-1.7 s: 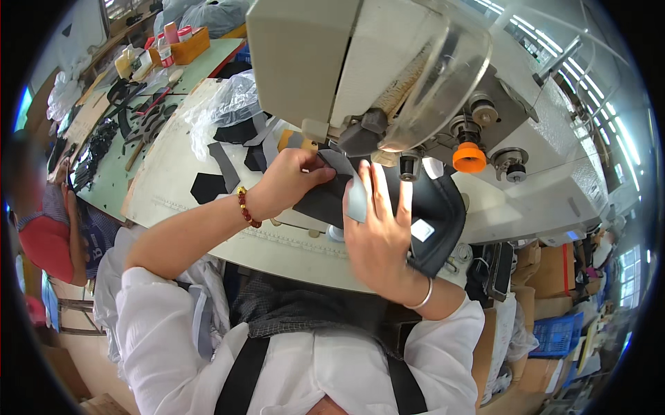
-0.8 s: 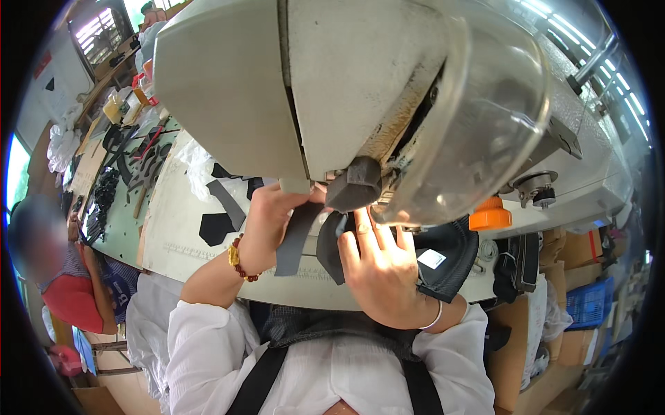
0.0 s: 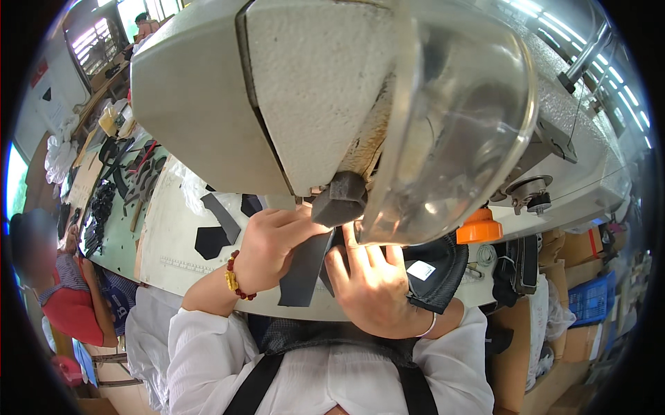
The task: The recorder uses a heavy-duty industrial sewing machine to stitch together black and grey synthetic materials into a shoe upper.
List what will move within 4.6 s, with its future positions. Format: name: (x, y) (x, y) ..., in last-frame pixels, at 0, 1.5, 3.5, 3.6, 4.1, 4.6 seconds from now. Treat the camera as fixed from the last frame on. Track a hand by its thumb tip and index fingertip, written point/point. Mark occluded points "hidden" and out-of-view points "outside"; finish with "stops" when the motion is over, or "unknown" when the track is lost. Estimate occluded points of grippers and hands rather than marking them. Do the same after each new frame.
black shoe upper with white label: (421, 265) (338, 256) (425, 219) (425, 218) (415, 227) (416, 232)
grey synthetic strip: (304, 268) (276, 221) (321, 228) (348, 209) (304, 236) (305, 237)
left hand: (307, 239)/(324, 225) (304, 203)/(304, 203) (320, 211)/(333, 215) (337, 199)/(339, 205) (325, 219)/(332, 203) (307, 205)/(317, 209)
right hand: (338, 263)/(342, 257) (368, 246)/(352, 212) (357, 246)/(355, 234) (353, 249)/(353, 241) (341, 253)/(345, 250) (344, 257)/(345, 250)

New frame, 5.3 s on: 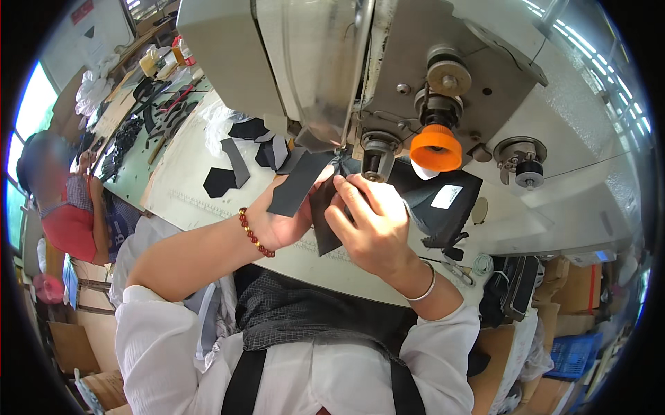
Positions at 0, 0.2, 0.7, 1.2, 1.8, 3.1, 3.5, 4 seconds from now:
black shoe upper with white label: (418, 197) (417, 199) (416, 198) (414, 204) (409, 209) (412, 214) (414, 221) (415, 222)
grey synthetic strip: (299, 184) (293, 175) (319, 189) (307, 184) (305, 188) (289, 192) (293, 199) (309, 208)
left hand: (318, 171)/(328, 169) (319, 162)/(327, 164) (326, 160)/(329, 165) (320, 149)/(325, 157) (323, 136)/(329, 138) (313, 168)/(320, 156) (297, 186)/(328, 161) (305, 191)/(332, 166)
right hand: (335, 217)/(339, 208) (337, 215)/(339, 207) (333, 219)/(336, 210) (335, 210)/(336, 208) (327, 210)/(330, 204) (330, 211)/(329, 202) stops

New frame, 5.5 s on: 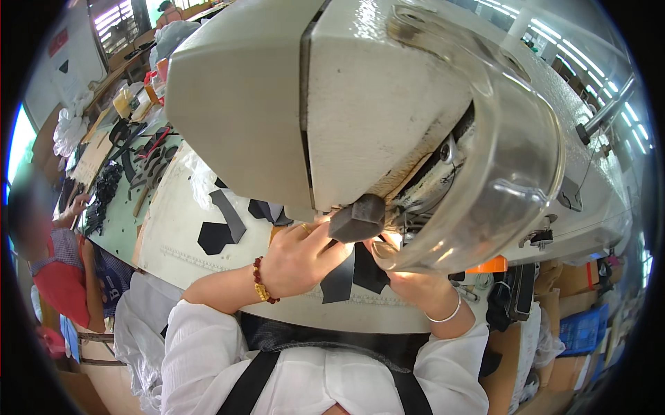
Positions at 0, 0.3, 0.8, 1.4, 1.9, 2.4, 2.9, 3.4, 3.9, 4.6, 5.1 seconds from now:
black shoe upper with white label: (370, 270) (358, 268) (386, 287) (368, 262) (349, 272) (357, 279) (360, 273) (362, 267) (365, 262) (367, 252) (351, 259)
grey synthetic strip: (338, 277) (295, 239) (327, 278) (328, 269) (306, 245) (332, 276) (328, 282) (334, 284) (334, 274) (333, 256) (330, 254)
left hand: (332, 249)/(343, 236) (322, 222)/(327, 216) (325, 247)/(338, 241) (321, 243)/(328, 237) (323, 243)/(329, 223) (318, 246)/(335, 239) (328, 252)/(339, 245) (332, 255)/(341, 250) (330, 247)/(330, 245) (326, 249)/(329, 240) (324, 238)/(332, 235)
right hand: (374, 256)/(366, 237) (376, 264)/(377, 259) (378, 258)/(379, 250) (413, 242)/(385, 234) (370, 256)/(365, 259) (376, 250)/(364, 240) (379, 241)/(368, 226) (389, 246)/(381, 230) (392, 244)/(382, 227) (390, 234)/(369, 226) (365, 255)/(357, 253)

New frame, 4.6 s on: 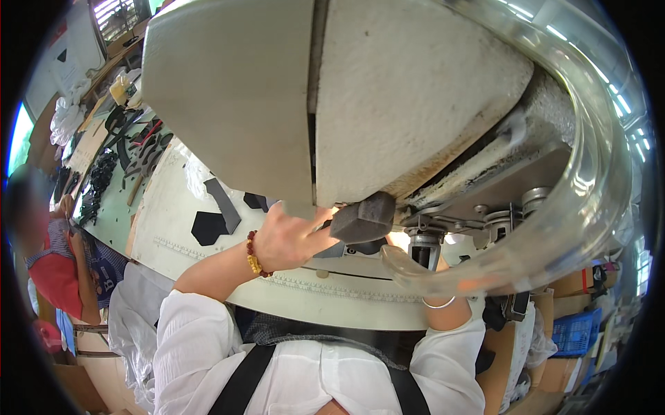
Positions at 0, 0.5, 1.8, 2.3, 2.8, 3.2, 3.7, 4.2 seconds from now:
black shoe upper with white label: (366, 247) (349, 255) (373, 246) hidden hidden hidden hidden hidden
grey synthetic strip: (330, 250) (328, 249) (355, 250) hidden hidden hidden hidden hidden
left hand: (323, 242)/(326, 234) (322, 232)/(330, 229) (330, 255)/(334, 249) (322, 236)/(322, 232) (308, 232)/(315, 218) (318, 218)/(325, 216) (321, 217)/(323, 214) (318, 210)/(321, 214)
right hand: (390, 229)/(369, 221) (365, 250)/(356, 248) (392, 243)/(391, 234) (400, 239)/(399, 232) (400, 237)/(400, 232) (398, 236)/(399, 234) (393, 223)/(395, 223) (388, 207)/(389, 211)

